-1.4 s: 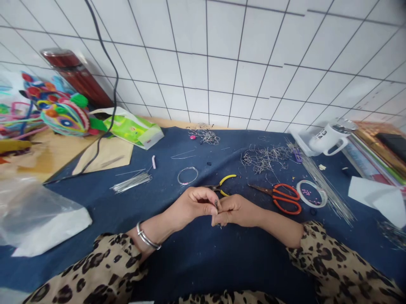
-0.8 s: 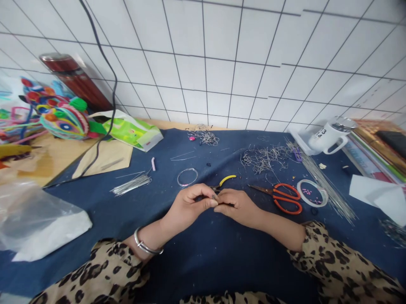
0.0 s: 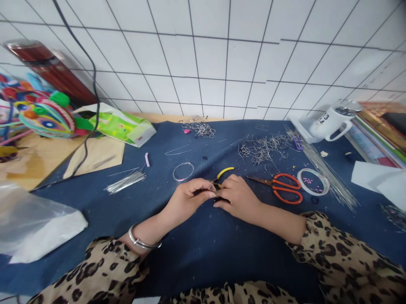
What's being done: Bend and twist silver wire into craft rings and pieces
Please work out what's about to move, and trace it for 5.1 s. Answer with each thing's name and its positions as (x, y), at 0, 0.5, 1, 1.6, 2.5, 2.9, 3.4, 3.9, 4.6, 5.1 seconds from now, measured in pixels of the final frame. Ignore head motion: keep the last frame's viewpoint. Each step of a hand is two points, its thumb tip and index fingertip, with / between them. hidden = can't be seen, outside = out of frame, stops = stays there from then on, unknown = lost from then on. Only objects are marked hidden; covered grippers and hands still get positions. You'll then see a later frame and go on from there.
small silver wire craft piece: (214, 190) (217, 193) (217, 189) (217, 194) (214, 194) (213, 190) (214, 190) (227, 182) (228, 181) (221, 194)
left hand: (214, 193)/(216, 193) (216, 196)/(219, 196) (214, 193)/(217, 192) (214, 196)/(218, 202) (215, 198)/(219, 199) (208, 189)/(215, 188) (207, 185)/(211, 184) (214, 196)/(221, 186) (217, 198)/(223, 186) (216, 199)/(219, 196)
right hand: (215, 205)/(216, 198) (214, 203)/(218, 198) (227, 192)/(218, 192) (217, 201)/(212, 191) (214, 197)/(215, 197) (215, 198)/(215, 200) (214, 200)/(213, 201) (219, 185)/(219, 188) (218, 189)/(219, 194) (214, 206)/(220, 206)

